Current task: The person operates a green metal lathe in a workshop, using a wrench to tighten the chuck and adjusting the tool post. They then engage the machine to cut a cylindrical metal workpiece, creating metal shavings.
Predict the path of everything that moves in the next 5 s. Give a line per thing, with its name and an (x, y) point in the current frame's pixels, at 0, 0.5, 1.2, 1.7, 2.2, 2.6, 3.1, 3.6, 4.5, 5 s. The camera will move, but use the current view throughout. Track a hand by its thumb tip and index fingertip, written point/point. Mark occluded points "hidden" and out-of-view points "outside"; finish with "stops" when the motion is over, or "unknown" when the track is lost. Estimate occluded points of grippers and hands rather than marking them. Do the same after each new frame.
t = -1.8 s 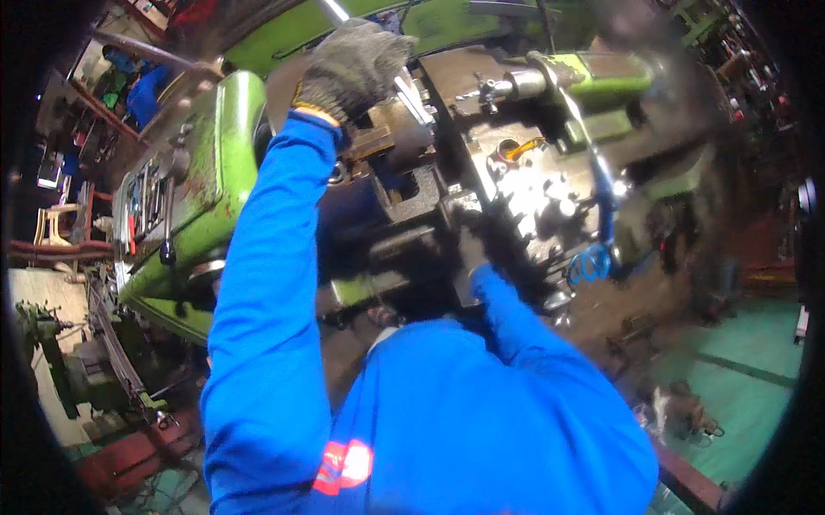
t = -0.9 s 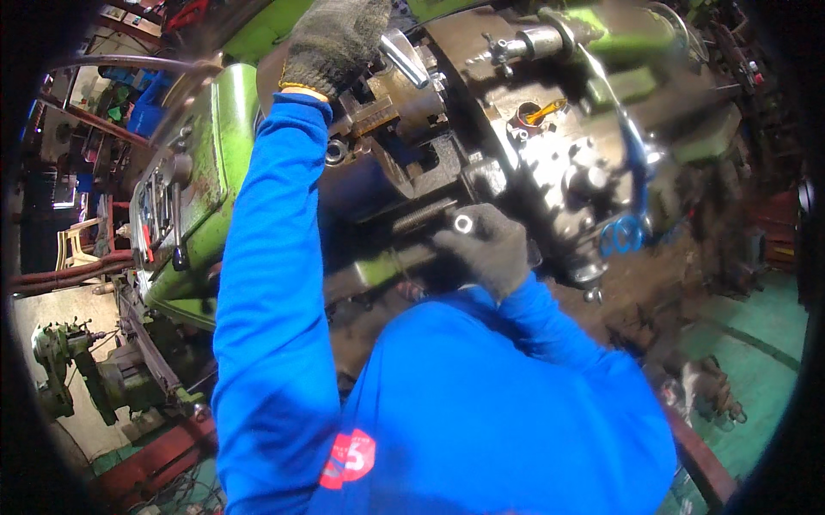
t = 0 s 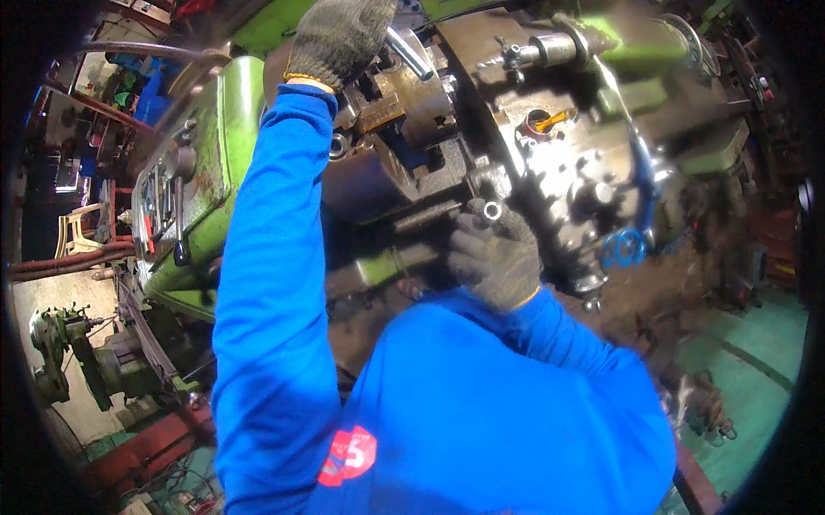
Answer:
long-handled steel chuck wrench: (389, 35) (390, 35) (367, 39) (362, 51) (346, 37) (363, 13) (412, 5) (435, 12) outside outside
small cylindrical metal workpiece: (492, 211) (497, 220) (504, 234) (539, 225) (537, 173) (506, 103) (473, 82) (451, 68) stops
large round lathe chuck: (378, 113) (379, 114) (370, 111) (366, 116) (366, 109) (362, 96) (353, 103) (361, 107) stops
left hand: outside/(375, 8) outside/(377, 5) (362, 2)/outside (358, 22)/(361, 10) (365, 16)/outside (392, 47)/(368, 24) (378, 70)/(380, 55) (388, 61)/(374, 55) (384, 34)/(376, 31) (397, 22)/outside
right hand: (505, 209)/(478, 206) (461, 242)/(456, 210) (453, 258)/(461, 233) (472, 256)/(478, 230) (488, 197)/(493, 168) (473, 125)/(482, 107) (477, 85)/(485, 70) (473, 81)/(478, 67) (464, 74)/(475, 66) (461, 78)/(472, 68)

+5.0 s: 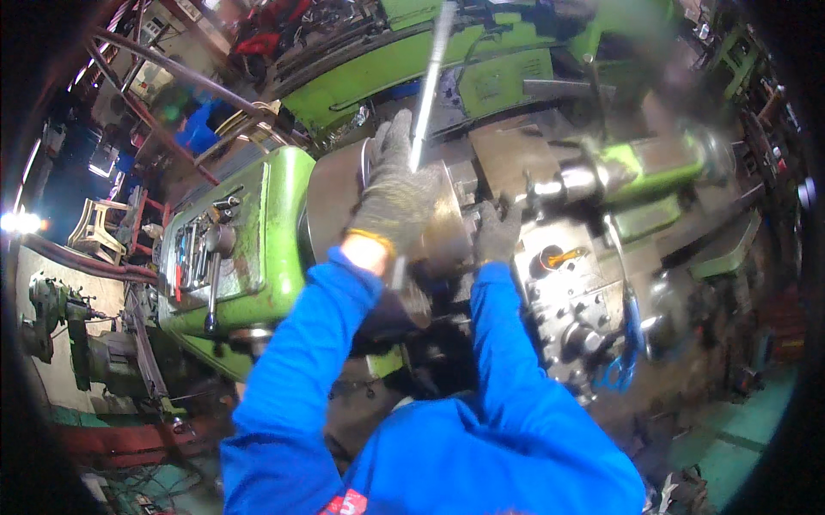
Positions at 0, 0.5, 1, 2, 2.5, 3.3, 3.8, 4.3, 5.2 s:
long-handled steel chuck wrench: (420, 135) (350, 136) (358, 130) (445, 115) (458, 224) (331, 175) (324, 191) (322, 182) (343, 168)
left hand: (433, 168)/(422, 121) (447, 142)/(430, 148) (429, 148)/(431, 131) (409, 162)/(401, 136) (416, 145)/(430, 117) (429, 154)/(416, 112) (433, 158)/(411, 109) (419, 140)/(398, 134) (470, 281)/(467, 266)
right hand: (486, 205)/(498, 195) (484, 206)/(491, 194) (483, 204)/(487, 194) (484, 204)/(490, 193) (482, 205)/(485, 195) (483, 226)/(498, 208) (465, 320)/(472, 301) (488, 373)/(484, 352) (640, 442)/(641, 424)

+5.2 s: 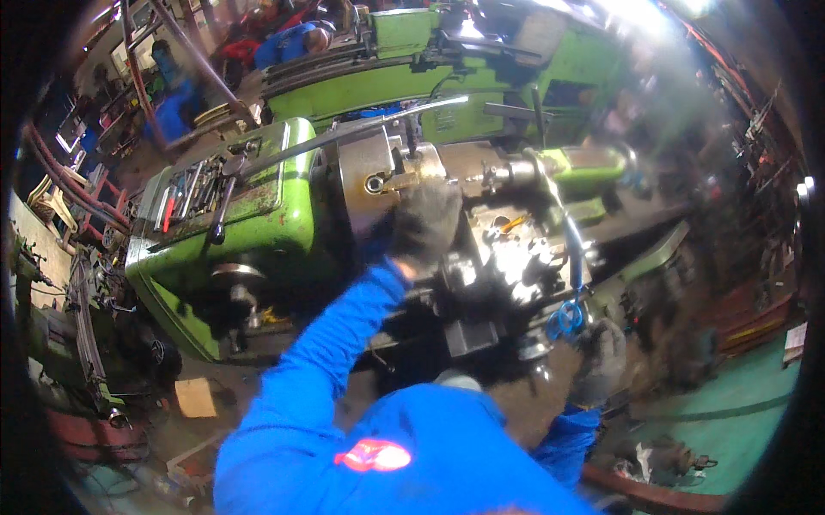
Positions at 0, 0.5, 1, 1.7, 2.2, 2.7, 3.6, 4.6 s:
small cylindrical metal workpiece: (450, 178) (450, 178) (435, 185) (432, 187) (434, 186) (432, 186) (430, 187) (436, 184)
tailstock quill with drill chuck: (511, 171) (511, 171) (511, 171) (506, 175) (503, 178) (498, 181) (494, 186) (493, 189)
left hand: (456, 202)/(454, 191) (475, 214)/(463, 205) (440, 185)/(450, 189) (441, 187)/(443, 190) (444, 187)/(447, 191) (441, 188)/(444, 193) (439, 186)/(445, 192) (450, 185)/(457, 188)
right hand: (609, 330)/(603, 321) (660, 210)/(654, 204) (634, 159)/(637, 161) (633, 158)/(636, 155) (634, 165)/(637, 164) (631, 166)/(634, 166) (632, 171)/(635, 170) (634, 175)/(635, 176)

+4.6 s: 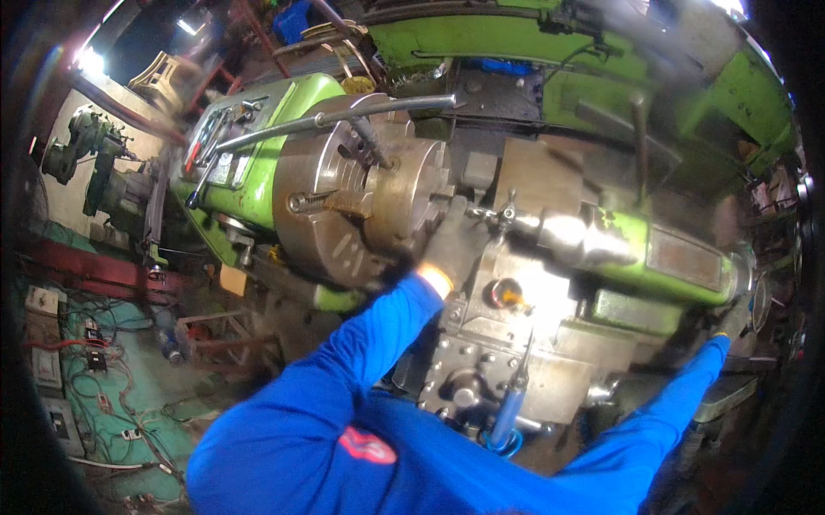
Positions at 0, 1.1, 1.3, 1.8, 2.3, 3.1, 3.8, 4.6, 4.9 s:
long-handled steel chuck wrench: (335, 116) (335, 116) (335, 116) (335, 116) (335, 116) (314, 113) (332, 91) (413, 87) (435, 101)
small cylindrical metal workpiece: (443, 198) (433, 199) (448, 197) (440, 197) (442, 199) (416, 218) stops
large round lathe chuck: (356, 192) (356, 192) (356, 192) (356, 192) (356, 192) (356, 192) (356, 192) (371, 200) (369, 196)
tailstock handwheel: (749, 287) (740, 274) (751, 290) (745, 277) (742, 278) (725, 308) stops
tailstock quill with drill chuck: (540, 225) (532, 220) (546, 225) (539, 223) (538, 223) (509, 228) stops
left hand: (464, 204)/(476, 211) (450, 198)/(461, 209) (461, 196)/(473, 208) (454, 197)/(467, 206) (461, 197)/(476, 211) (392, 115)/(388, 104) (416, 95)/(420, 89) (392, 113)/(383, 101) (372, 110)/(382, 93)
right hand: (740, 288)/(740, 287) (735, 270)/(726, 271) (742, 286)/(747, 285) (745, 279)/(735, 283) (742, 276)/(733, 282) (717, 345)/(715, 341) (678, 394)/(702, 344) (488, 79)/(516, 52) (542, 130)/(576, 117)

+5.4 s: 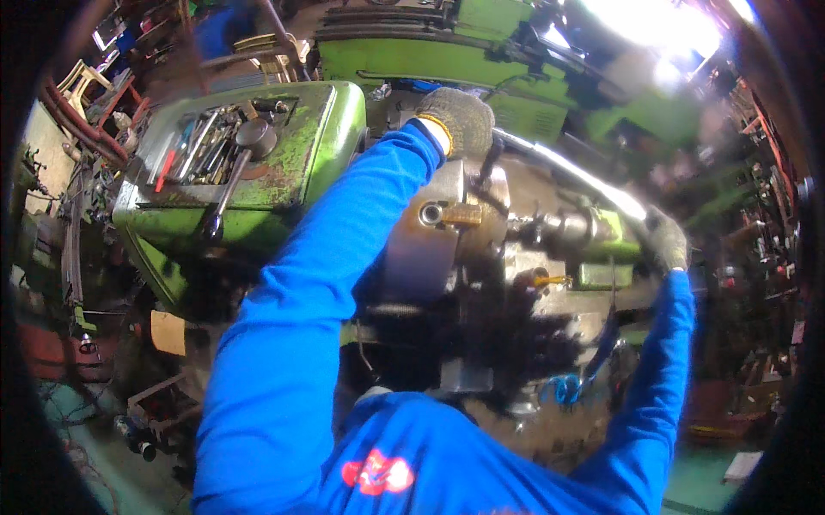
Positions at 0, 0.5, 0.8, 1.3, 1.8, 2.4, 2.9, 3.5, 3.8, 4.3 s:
long-handled steel chuck wrench: (541, 152) (546, 175) (552, 178) (493, 186) (521, 200) (538, 183) (546, 136) (518, 122) (504, 127) (506, 129)
large round lathe chuck: (447, 221) (446, 222) (455, 214) (428, 219) (462, 214) (455, 221) stops
left hand: (480, 132)/(475, 130) (484, 130)/(482, 125) (498, 104)/(474, 89) (426, 110)/(428, 112) (465, 120)/(458, 121) (509, 140)/(499, 124) (528, 147)/(512, 131) (513, 137)/(494, 135) (494, 156)/(479, 142) (482, 145)/(467, 142)
right hand: (628, 218)/(647, 217) (619, 271)/(634, 274) (614, 269)/(621, 267) (595, 291)/(586, 296) (584, 309)/(576, 308) (557, 230)/(554, 227) (586, 160)/(595, 153) (551, 122)/(554, 114) (557, 122)/(561, 111) (583, 125)/(588, 116)

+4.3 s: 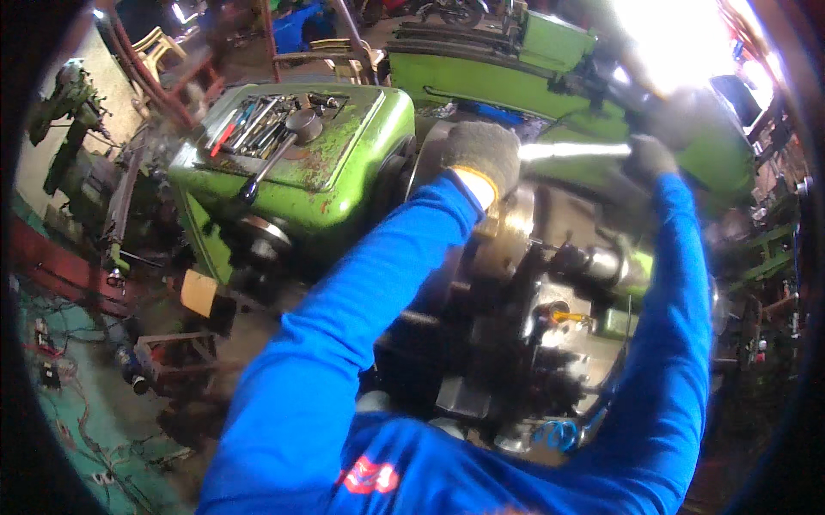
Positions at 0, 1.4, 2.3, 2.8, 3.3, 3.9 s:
long-handled steel chuck wrench: (541, 151) (547, 145) (572, 158) (562, 155) (560, 148) (549, 157)
large round lathe chuck: (474, 229) (454, 225) (460, 222) (470, 224) (468, 219) (457, 222)
left hand: (507, 159)/(494, 155) (482, 140)/(474, 126) (499, 146)/(497, 136) (501, 158)/(498, 148) (496, 134)/(489, 128) (528, 167)/(526, 149)
right hand: (622, 155)/(629, 147) (616, 181)/(639, 176) (665, 247)/(683, 230) (653, 203)/(669, 181) (634, 184)/(647, 180) (696, 281)/(705, 260)

